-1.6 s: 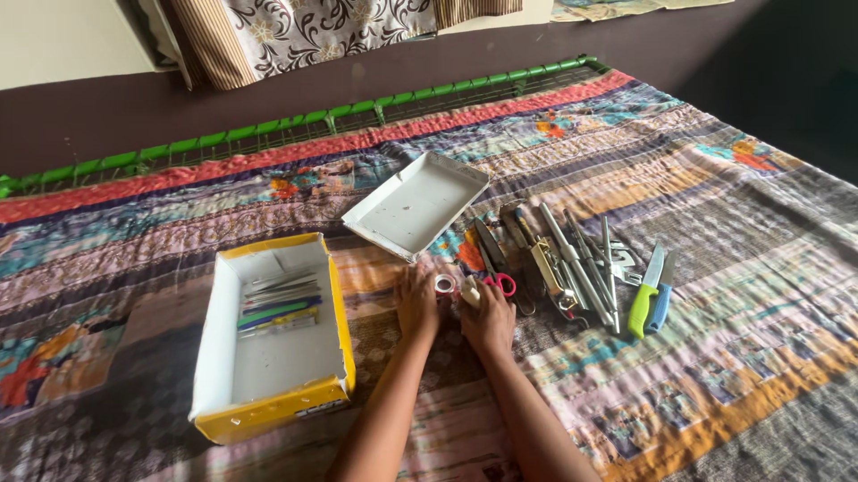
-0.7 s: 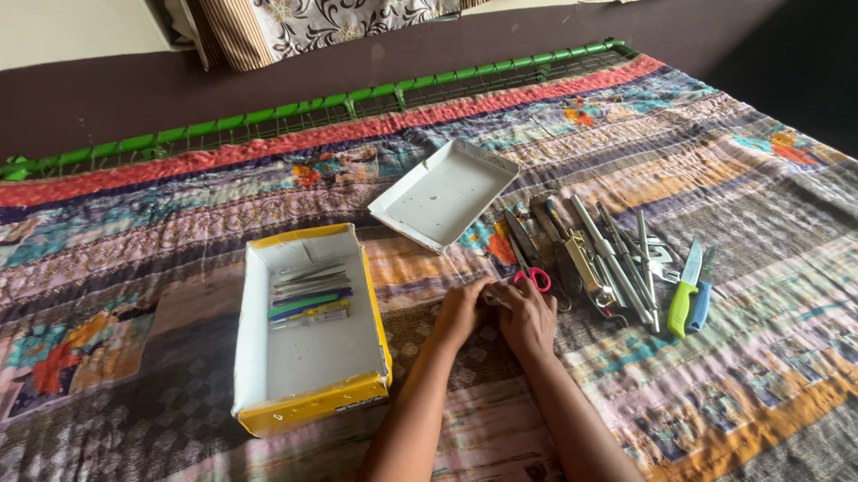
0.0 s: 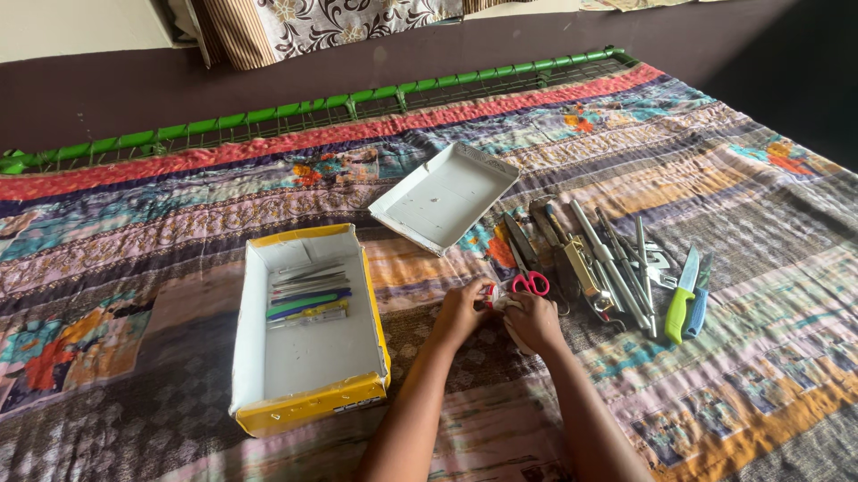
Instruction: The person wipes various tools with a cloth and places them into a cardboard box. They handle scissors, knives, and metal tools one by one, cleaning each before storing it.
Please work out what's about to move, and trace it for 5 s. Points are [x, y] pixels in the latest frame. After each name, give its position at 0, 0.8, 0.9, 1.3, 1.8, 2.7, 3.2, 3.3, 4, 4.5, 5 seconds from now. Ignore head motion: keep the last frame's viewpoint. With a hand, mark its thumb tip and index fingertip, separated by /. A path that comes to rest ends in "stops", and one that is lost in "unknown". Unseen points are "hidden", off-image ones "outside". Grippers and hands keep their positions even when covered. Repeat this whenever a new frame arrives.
small red and white tape roll: [488, 292] [478, 292] [476, 288] [482, 291] [492, 286] [510, 277] [507, 271] [506, 270] [483, 298] [461, 325] [268, 313]
cream wiping cloth: [511, 312] [498, 308] [495, 305] [504, 299] [520, 293] [520, 292] [515, 301] [517, 305] [514, 321] [468, 352] [443, 338]
left hand: [495, 306]/[494, 282] [506, 303]/[495, 292] [504, 294]/[492, 289] [505, 299]/[499, 286] [513, 299]/[515, 262] [513, 295]/[498, 249] [505, 287]/[506, 258] [505, 287]/[506, 259] [507, 311]/[510, 290] [462, 334]/[467, 304] [287, 317]/[280, 282]
right hand: [509, 309]/[510, 295] [507, 296]/[496, 277] [500, 300]/[492, 279] [512, 297]/[499, 280] [533, 277]/[519, 270] [535, 279]/[520, 263] [527, 279]/[511, 284] [522, 283]/[508, 285] [527, 287]/[518, 301] [474, 317]/[477, 300] [446, 347]/[450, 303]

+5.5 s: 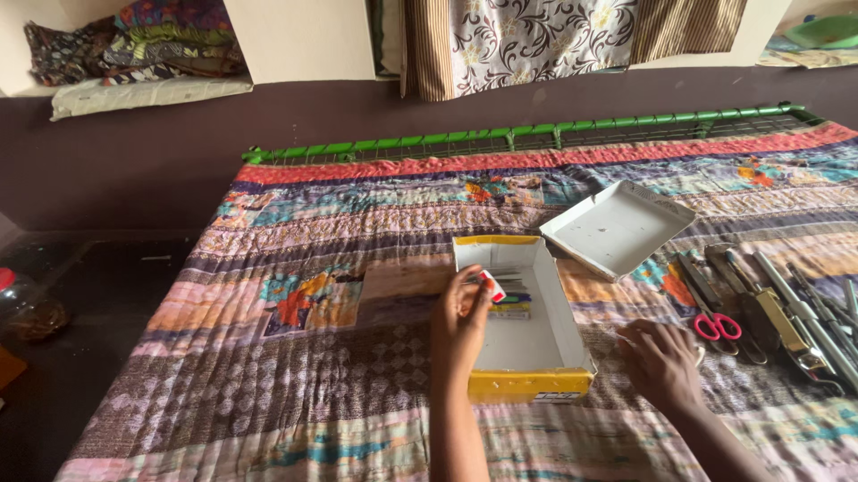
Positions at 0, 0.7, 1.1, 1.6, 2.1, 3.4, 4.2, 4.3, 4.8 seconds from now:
small red and white tape roll: [491, 287] [482, 288] [490, 286] hidden hidden [470, 270] stops
cream wiping cloth: [696, 353] [661, 348] [661, 348] [661, 348] [661, 348] hidden hidden hidden [667, 325]
pink-handled scissors: [709, 315] [709, 315] [709, 315] [709, 315] [709, 315] [709, 315] [652, 320] [645, 331] [641, 331]
left hand: [489, 287]/[481, 269] [479, 287]/[479, 275] [448, 284]/[456, 274] [427, 277]/[447, 273] [434, 276]/[457, 274] [718, 426]/[717, 411] [646, 365]/[648, 337] [641, 363]/[642, 334] [626, 384]/[611, 327]
right hand: [618, 343]/[619, 326] [502, 299]/[496, 290] [497, 297]/[497, 290] [480, 273]/[478, 270] [474, 277]/[471, 274] [712, 334]/[730, 326] [666, 347]/[671, 349] [646, 362]/[654, 363] [643, 347]/[635, 334]

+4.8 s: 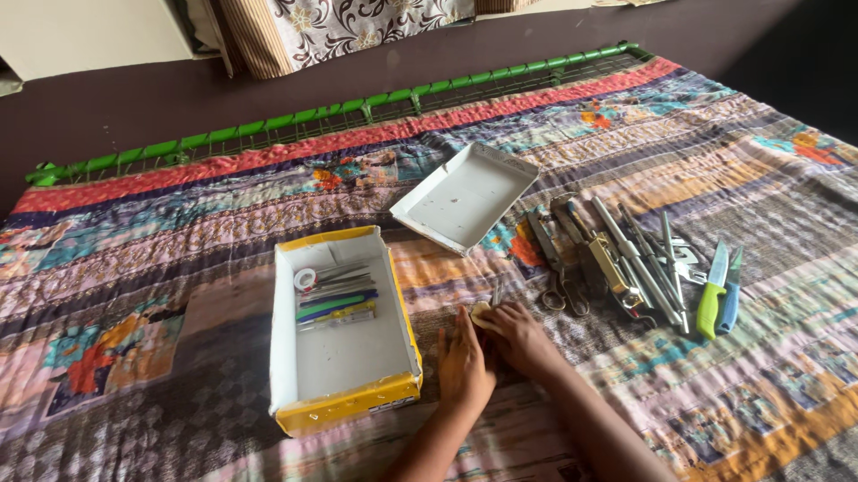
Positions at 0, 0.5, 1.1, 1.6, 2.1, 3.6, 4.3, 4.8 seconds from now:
cream wiping cloth: [480, 312] [489, 320] [508, 342] [523, 359] [504, 342] [540, 326] [494, 330] [515, 342]
pink-handled scissors: [492, 305] [494, 321] [493, 324] [498, 346] [495, 349] [487, 339] stops
left hand: [483, 363]/[459, 310] [475, 361]/[445, 306] [489, 353]/[479, 321] [500, 368]/[481, 327] [519, 369]/[468, 320] [494, 354]/[482, 354] [516, 368]/[465, 323] [506, 374]/[456, 314]
right hand: [485, 327]/[478, 314] [495, 331]/[487, 314] [510, 333]/[501, 330] [513, 347]/[497, 340] [510, 342]/[492, 336] [539, 292]/[532, 274] [505, 326]/[491, 323] [513, 317]/[501, 307]

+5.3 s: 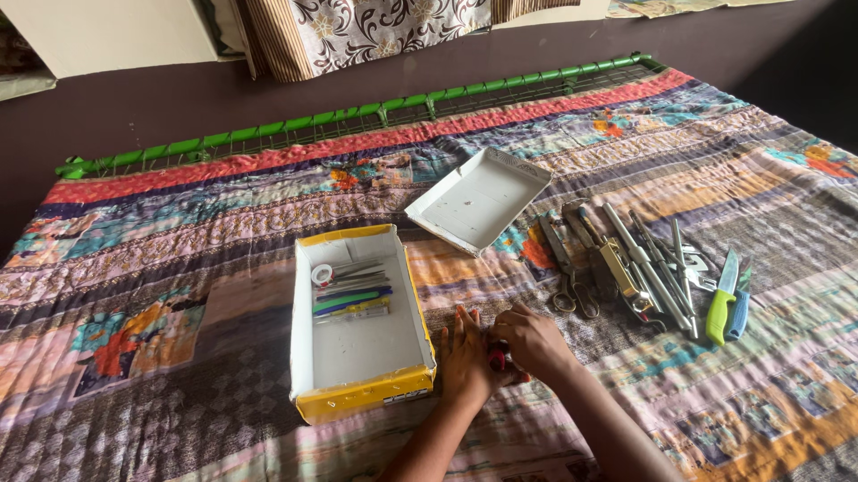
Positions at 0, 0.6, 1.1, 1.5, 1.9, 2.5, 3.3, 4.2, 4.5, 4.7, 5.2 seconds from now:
cream wiping cloth: [524, 342] [526, 347] [526, 348] [526, 349] [537, 345] [550, 328] [563, 364] [514, 313] [524, 310] [507, 319] [542, 363]
pink-handled scissors: [497, 349] [494, 345] [493, 350] [494, 346] [494, 343] [493, 343] [498, 324] [499, 334] [500, 335] [496, 339] [494, 322]
left hand: [526, 383]/[472, 315] [529, 379]/[458, 304] [526, 382]/[455, 303] [531, 383]/[458, 303] [527, 369]/[479, 319] [505, 354]/[478, 348] [501, 330]/[494, 337] [500, 336]/[499, 340] [504, 340]/[503, 342] [498, 337]/[499, 337] [492, 325]/[494, 332]
right hand: [502, 332]/[494, 334] [522, 319]/[508, 310] [499, 339]/[498, 340] [514, 316]/[504, 314] [520, 320]/[514, 313] [548, 297]/[542, 284] [522, 325]/[520, 320] [515, 315]/[513, 301] [526, 303]/[525, 292] [511, 321]/[508, 315] [504, 336]/[507, 321]

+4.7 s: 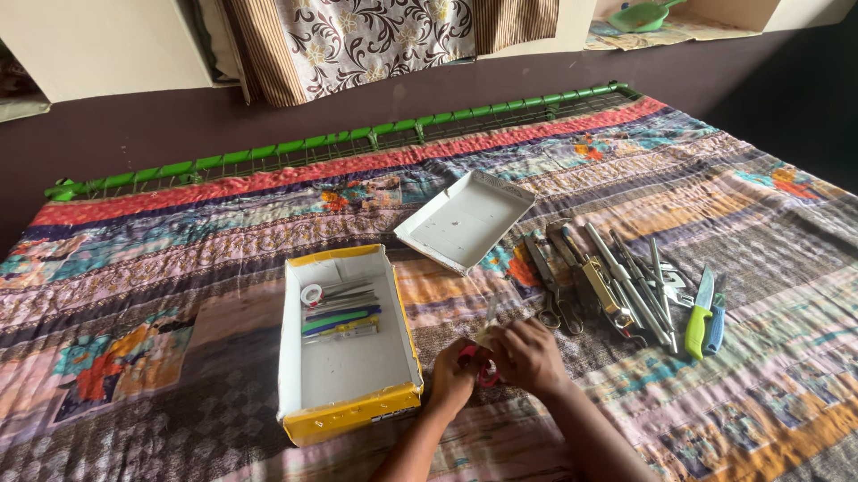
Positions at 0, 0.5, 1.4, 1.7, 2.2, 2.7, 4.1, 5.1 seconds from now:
cream wiping cloth: [493, 336] [529, 379] [486, 325] [480, 336] [486, 347] [495, 364] [493, 322] hidden
pink-handled scissors: [484, 356] [481, 339] [479, 327] [475, 331] [474, 330] [476, 320] stops
left hand: [486, 354]/[486, 355] [479, 342]/[481, 350] [474, 343]/[480, 354] [458, 338]/[472, 362] [461, 343]/[459, 326] [471, 362]/[472, 315] [466, 334]/[467, 346] [455, 331]/[466, 339]
right hand: [497, 338]/[494, 332] [491, 354]/[494, 338] [486, 343]/[482, 322] [480, 354]/[478, 338] [473, 348]/[480, 339] [481, 335]/[484, 323] [497, 332]/[492, 316] [476, 364]/[468, 346]

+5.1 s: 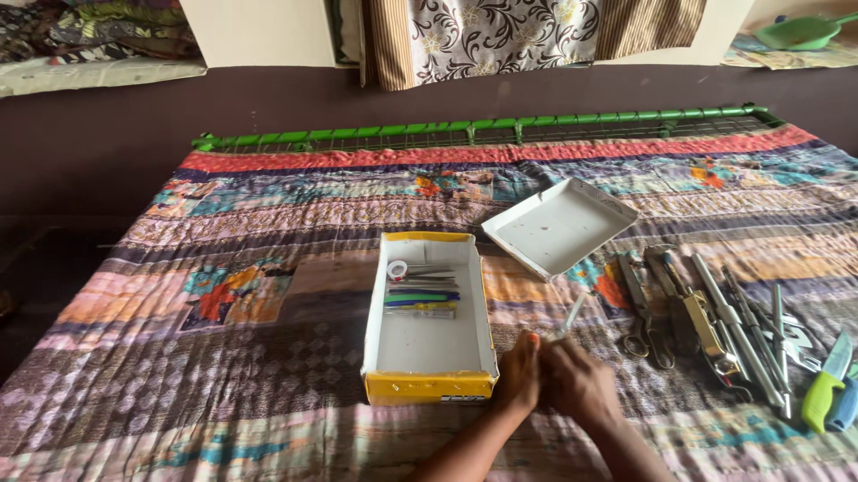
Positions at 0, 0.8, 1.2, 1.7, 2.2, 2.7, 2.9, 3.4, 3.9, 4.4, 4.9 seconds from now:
cream wiping cloth: hidden [547, 348] [579, 365] [568, 340] [573, 353] [606, 364] [594, 348] [572, 349] [549, 350] stops
pink-handled scissors: [563, 331] [540, 329] [555, 338] [554, 344] [555, 344] [561, 349] [558, 337] [555, 324] [573, 333] [568, 321] [462, 305]
left hand: [533, 333]/[541, 344] [528, 335]/[530, 338] [549, 346]/[544, 348] [550, 345]/[539, 349] [551, 344]/[545, 350] [544, 344]/[550, 349] [538, 341]/[548, 343] [553, 351]/[556, 330] [544, 340]/[529, 319] [389, 280]/[391, 273] [379, 277]/[385, 270]
right hand: [549, 371]/[545, 351] [542, 374]/[547, 344] [570, 370]/[560, 345] [567, 356]/[562, 333] [572, 351]/[568, 329] [608, 328]/[618, 324] [597, 332]/[608, 327] [559, 341]/[564, 326] [581, 353]/[581, 336] [574, 343]/[577, 327] [468, 316]/[472, 322]

